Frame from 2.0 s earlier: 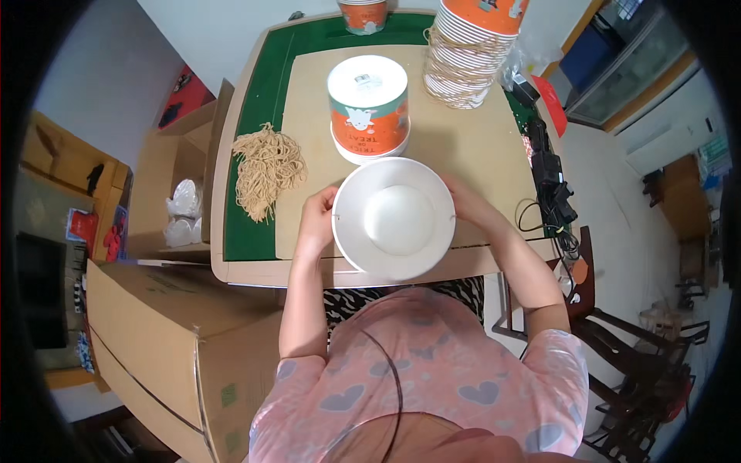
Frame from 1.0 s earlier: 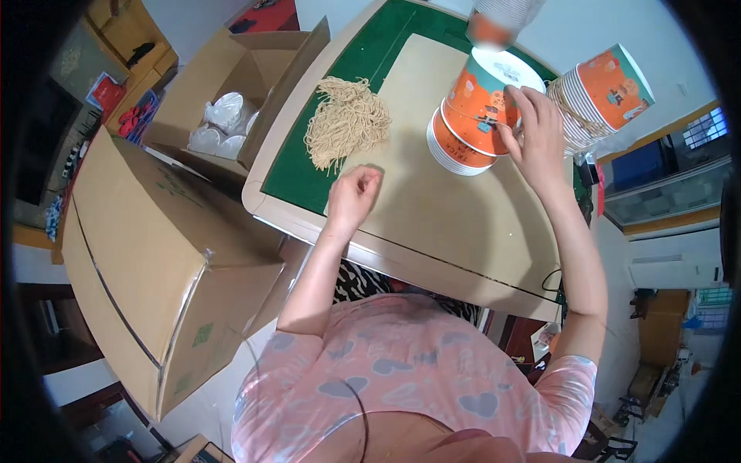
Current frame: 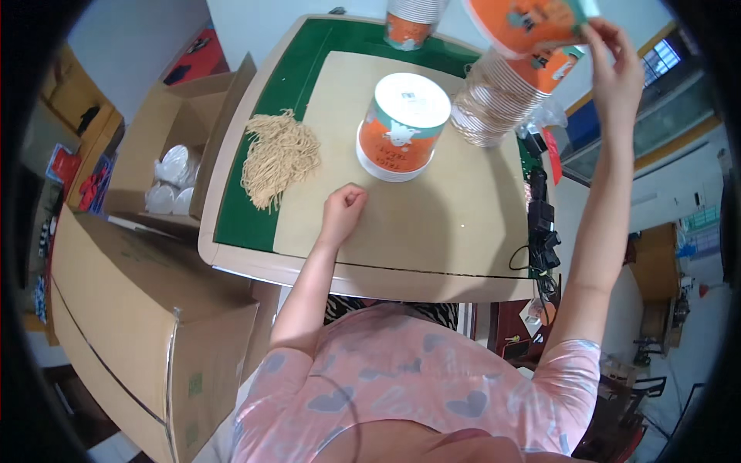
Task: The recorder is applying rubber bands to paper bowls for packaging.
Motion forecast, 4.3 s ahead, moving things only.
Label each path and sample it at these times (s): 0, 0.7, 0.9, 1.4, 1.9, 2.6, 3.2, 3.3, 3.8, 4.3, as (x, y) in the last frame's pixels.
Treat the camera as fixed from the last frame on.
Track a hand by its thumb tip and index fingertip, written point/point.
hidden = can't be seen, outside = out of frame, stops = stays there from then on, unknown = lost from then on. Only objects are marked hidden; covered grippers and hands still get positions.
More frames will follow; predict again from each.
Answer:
orange and teal paper bucket: (527, 21) (565, 26) (548, 40) (552, 81) stops
orange and teal paper bucket: (403, 123) (403, 123) (403, 123) (403, 123) (399, 121) (438, 69) (398, 258) (399, 246) (403, 215) (423, 210)
left hand: (366, 195)/(366, 199) (361, 201)/(362, 203) (363, 200)/(364, 202) (375, 205)/(381, 185) (379, 203)/(389, 172) (382, 196)/(389, 167) (365, 223)/(370, 197) (364, 230)/(371, 205) (356, 212)/(360, 188) (372, 205)/(365, 184)
right hand: (585, 29)/(586, 17) (598, 33)/(597, 25) (579, 46)/(576, 28) (509, 78)/(506, 53) (421, 128)/(426, 123) (502, 65)/(500, 61) (448, 238)/(441, 233) (446, 233)/(438, 230) (479, 200)/(499, 191) (491, 188)/(504, 177)

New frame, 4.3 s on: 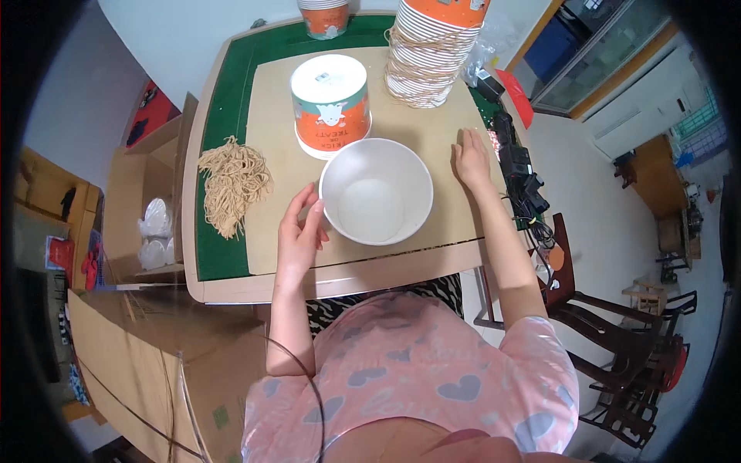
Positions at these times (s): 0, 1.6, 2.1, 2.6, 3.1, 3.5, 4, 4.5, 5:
orange and teal paper bucket: (375, 192) (377, 190) (377, 190) (377, 190) (377, 190) (377, 190) (377, 190) (356, 182) (361, 179)
piece of tan twine: hidden hidden (282, 204) (319, 239) (326, 234) (447, 237) (420, 241) (448, 215) (453, 216)
left hand: (319, 204)/(311, 185) (264, 216)/(260, 214) (297, 228)/(293, 229) (364, 290)/(363, 286) (344, 262)/(358, 269) (248, 202)/(261, 201) (326, 237)/(342, 206) (362, 219)/(360, 209) (363, 334)/(359, 329)
right hand: (455, 146)/(466, 131) (374, 284)/(373, 283) (392, 281)/(387, 281) (353, 266)/(352, 270) (362, 276)/(360, 267) (451, 232)/(449, 218) (433, 238)/(430, 231) (428, 224)/(429, 216) (422, 232)/(423, 226)

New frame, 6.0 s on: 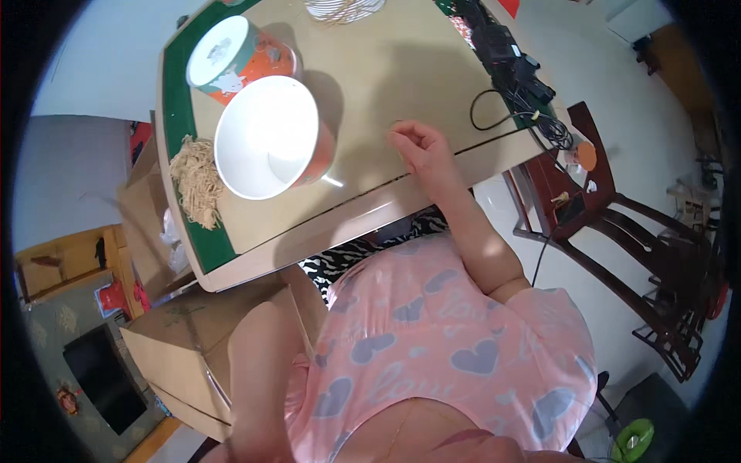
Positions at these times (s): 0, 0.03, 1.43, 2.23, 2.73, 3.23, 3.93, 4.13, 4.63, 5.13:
piece of tan twine: hidden hidden (342, 206) (347, 212) (346, 214) (346, 206) (345, 206) (345, 198) (332, 165) (331, 162)
left hand: outside outside (327, 203)/(337, 229) (334, 210)/(343, 226) (335, 220)/(339, 226) (330, 219)/(333, 221) (337, 215)/(334, 213) (334, 209)/(332, 206) (310, 179)/(309, 164) (311, 175)/(311, 170)
right hand: (388, 136)/(386, 135) (386, 136)/(384, 135) (353, 205)/(353, 199) (356, 214)/(357, 208) (356, 216)/(357, 209) (361, 209)/(360, 202) (355, 208)/(353, 201) (356, 199)/(354, 192) (333, 166)/(337, 163) (339, 167)/(336, 165)

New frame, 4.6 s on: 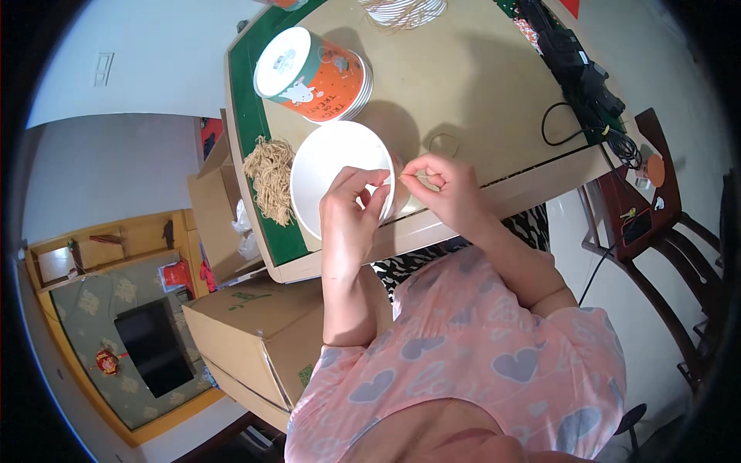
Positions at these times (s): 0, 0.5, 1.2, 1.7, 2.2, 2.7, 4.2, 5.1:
piece of tan twine: (405, 177) (405, 174) (388, 177) (412, 163) (393, 194) (419, 172) (407, 181) (405, 182)
left hand: (383, 189)/(383, 176) (385, 186)/(384, 181) (385, 179)/(365, 143) (393, 158)/(408, 162) (416, 168)/(409, 177) (421, 191)/(416, 183) (398, 189)/(393, 188) (398, 189)/(393, 187)
right hand: (406, 178)/(410, 175) (412, 179)/(409, 177) (394, 176)/(369, 147) (419, 162)/(416, 156) (412, 185)/(410, 178) (432, 161)/(429, 157) (417, 177)/(418, 143) (415, 180)/(419, 152)

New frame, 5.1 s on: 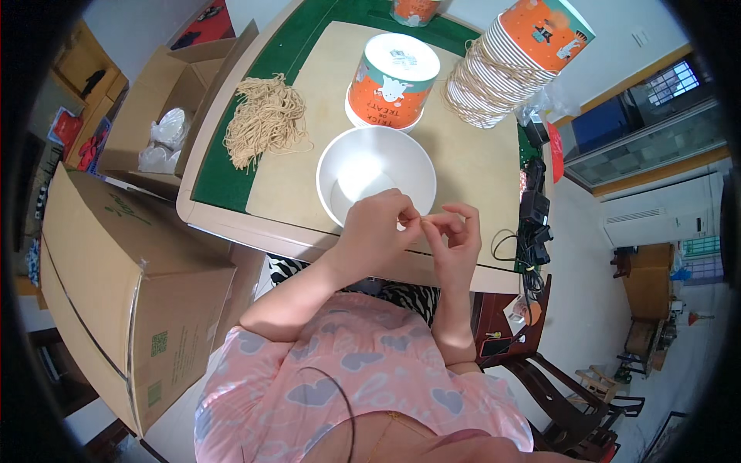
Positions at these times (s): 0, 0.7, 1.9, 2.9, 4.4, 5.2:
orange and teal paper bucket: (376, 177) (376, 177) (376, 177) (376, 177) (422, 189) (402, 187)
piece of tan twine: (419, 219) (399, 207) (392, 209) (399, 209) (432, 194) (377, 153)
left hand: (414, 220)/(409, 216) (399, 208)/(396, 207) (388, 215)/(394, 202) (402, 205)/(398, 201) (381, 233)/(378, 229) (372, 204)/(383, 188)
right hand: (424, 223)/(444, 207) (404, 216)/(406, 208) (398, 215)/(402, 208) (405, 208)/(403, 206) (457, 148)/(458, 142) (451, 199)/(450, 190)

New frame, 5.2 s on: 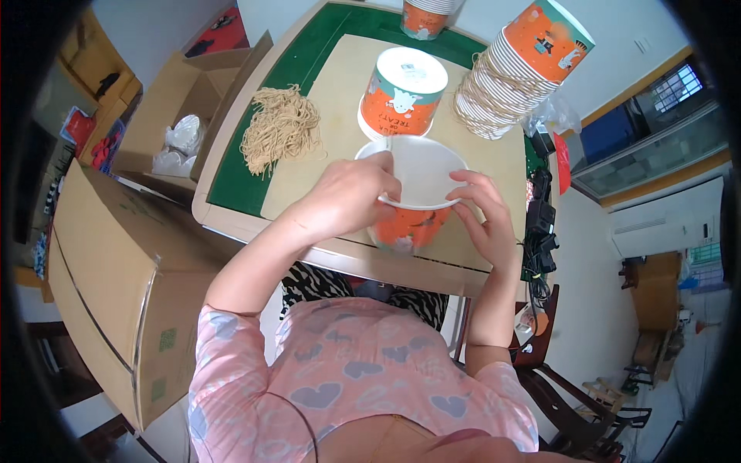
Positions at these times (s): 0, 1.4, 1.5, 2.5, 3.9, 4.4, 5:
orange and teal paper bucket: (411, 194) (403, 218) (402, 218) (385, 168) (397, 176) stops
piece of tan twine: (388, 162) (386, 175) (385, 173) (387, 169) (396, 231) (401, 234) (380, 242)
left hand: (382, 210)/(393, 195) (388, 207)/(398, 188) (387, 206)/(397, 187) (396, 196)/(398, 180) (405, 252)/(419, 233) (401, 256)/(411, 245) (385, 273)/(389, 270)
right hand: (458, 206)/(456, 197) (449, 181)/(443, 171) (448, 179)/(442, 170) (420, 191)/(426, 181) (405, 261)/(398, 254) (444, 262)/(434, 257) (449, 231)/(444, 232)

